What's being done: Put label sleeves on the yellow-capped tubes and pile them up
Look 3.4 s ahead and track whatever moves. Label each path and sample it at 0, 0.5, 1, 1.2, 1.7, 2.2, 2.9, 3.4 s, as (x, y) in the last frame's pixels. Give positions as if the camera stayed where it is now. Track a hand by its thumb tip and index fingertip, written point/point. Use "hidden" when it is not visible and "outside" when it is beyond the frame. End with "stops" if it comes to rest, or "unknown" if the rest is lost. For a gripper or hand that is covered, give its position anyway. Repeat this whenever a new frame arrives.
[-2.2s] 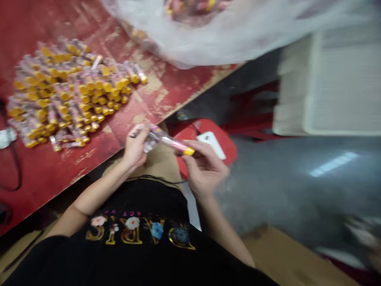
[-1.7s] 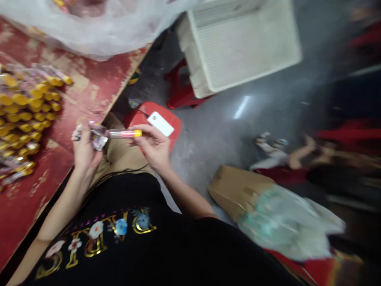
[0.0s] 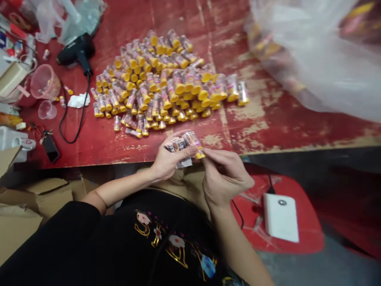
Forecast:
stack of printed label sleeves: (178, 149) (127, 152) (198, 147) (260, 127) (329, 161) (289, 166) (270, 166) (243, 168)
yellow-capped clear tube: hidden hidden hidden outside (366, 187) (341, 186) (306, 185) (267, 168)
left hand: (202, 148)/(190, 131) (130, 141)/(129, 138) (217, 137)/(208, 138) (309, 113)/(268, 121) outside/(346, 151) (357, 149)/(301, 157) (352, 177)/(302, 163) (303, 177)/(271, 173)
right hand: (200, 155)/(205, 150) (151, 124)/(141, 115) outside outside outside/(365, 170) unknown

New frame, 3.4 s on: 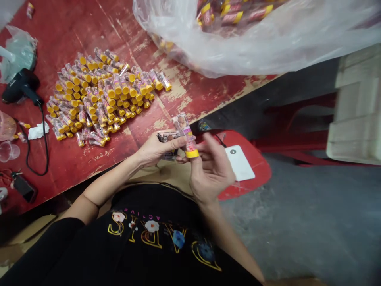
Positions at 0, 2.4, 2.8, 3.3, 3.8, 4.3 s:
stack of printed label sleeves: (168, 144) (153, 120) (149, 119) (151, 123) (152, 123) (159, 131)
yellow-capped clear tube: (187, 137) (166, 74) stops
yellow-capped clear tube: hidden hidden (176, 118) (193, 115) (191, 132) (183, 133)
left hand: (191, 137)/(188, 140) (159, 109)/(156, 103) (160, 105)/(155, 107) (162, 107)/(156, 112) (164, 105)/(159, 111) (178, 118)/(173, 120)
right hand: (192, 153)/(202, 134) (211, 27)/(228, 18) (160, 117)/(167, 118) (180, 110)/(177, 115) (186, 139)/(186, 124) (182, 150)/(189, 127)

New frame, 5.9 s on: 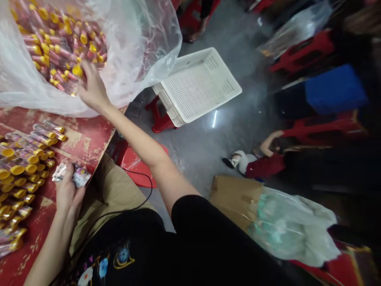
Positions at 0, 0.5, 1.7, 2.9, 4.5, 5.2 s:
stack of printed label sleeves: (71, 173) (76, 186) (155, 188) (146, 206) (66, 181) (68, 205)
yellow-capped clear tube: (78, 71) hidden (187, 177) (161, 186) (59, 138) (59, 138)
left hand: (69, 159)/(67, 161) (82, 170)/(70, 169) (178, 175)/(156, 169) (175, 205)/(157, 177) (67, 166)/(67, 167) (67, 193)/(66, 189)

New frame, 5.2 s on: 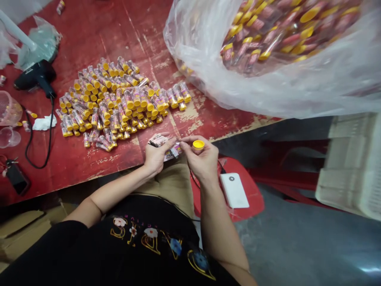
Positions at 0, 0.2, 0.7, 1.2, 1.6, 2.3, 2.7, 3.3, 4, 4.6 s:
stack of printed label sleeves: (164, 146) (160, 144) (163, 146) (169, 147) (171, 149) (177, 155) (176, 158) (165, 145) (158, 149) (157, 149)
yellow-capped clear tube: (198, 146) (193, 148) (201, 150) (198, 154) (213, 153) (200, 162) (195, 156) (188, 120) (176, 80) (177, 76)
left hand: (179, 137)/(168, 135) (175, 133)/(164, 135) (176, 132)/(168, 135) (180, 132)/(169, 134) (187, 134)/(176, 136) (200, 152)/(190, 148) (200, 163)/(193, 154) (176, 135)/(175, 134) (166, 139)/(166, 137) (162, 141)/(163, 138)
right hand: (175, 144)/(180, 142) (173, 143)/(178, 142) (208, 151)/(208, 143) (207, 144)/(200, 142) (219, 153)/(225, 142) (203, 174)/(205, 165) (200, 171)/(202, 159) (195, 125)/(193, 122) (164, 102)/(166, 81) (177, 110)/(180, 95)

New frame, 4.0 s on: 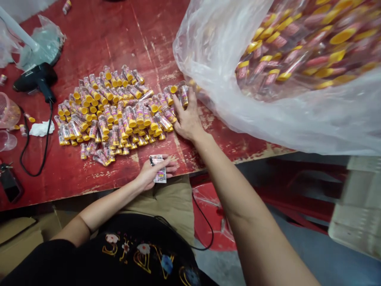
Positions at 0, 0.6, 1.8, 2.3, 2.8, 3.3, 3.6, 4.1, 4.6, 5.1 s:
stack of printed label sleeves: (158, 168) (158, 168) (161, 163) (161, 164) (153, 164) (159, 173) (163, 180) (169, 190) (169, 174) (153, 170)
yellow-capped clear tube: hidden hidden (272, 68) (184, 183) (202, 184) (209, 196) (192, 196) (186, 197) (187, 172) (186, 116)
left hand: (168, 160)/(168, 156) (163, 161)/(164, 157) (170, 155)/(167, 152) (177, 160)/(169, 157) (170, 156)/(159, 156) (176, 166)/(167, 165) (181, 177)/(172, 167) (193, 193)/(180, 181) (189, 169)/(180, 162) (167, 160)/(162, 158)
right hand: (168, 117)/(173, 95) (182, 128)/(187, 111) (260, 72)/(260, 74) (167, 178)/(176, 176) (196, 176)/(191, 172) (213, 200)/(225, 186) (196, 203)/(199, 192) (189, 199)/(194, 194) (192, 175)/(196, 169) (184, 89)/(179, 82)

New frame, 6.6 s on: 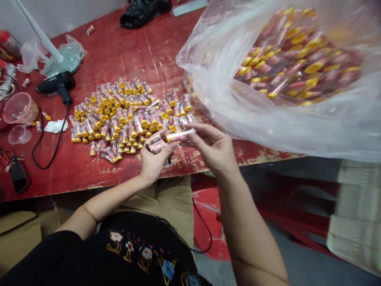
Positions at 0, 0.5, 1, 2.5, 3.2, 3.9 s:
stack of printed label sleeves: (158, 148) (155, 169) (167, 159) (177, 177) (175, 177) (174, 180)
yellow-capped clear tube: hidden hidden hidden (204, 199) (191, 190) (192, 185)
left hand: (178, 141)/(169, 134) (162, 163)/(162, 158) (178, 151)/(171, 150) (198, 176)/(186, 170) (196, 179)/(186, 173) (195, 181)/(184, 173)
right hand: (190, 130)/(188, 121) (240, 60)/(236, 68) unknown

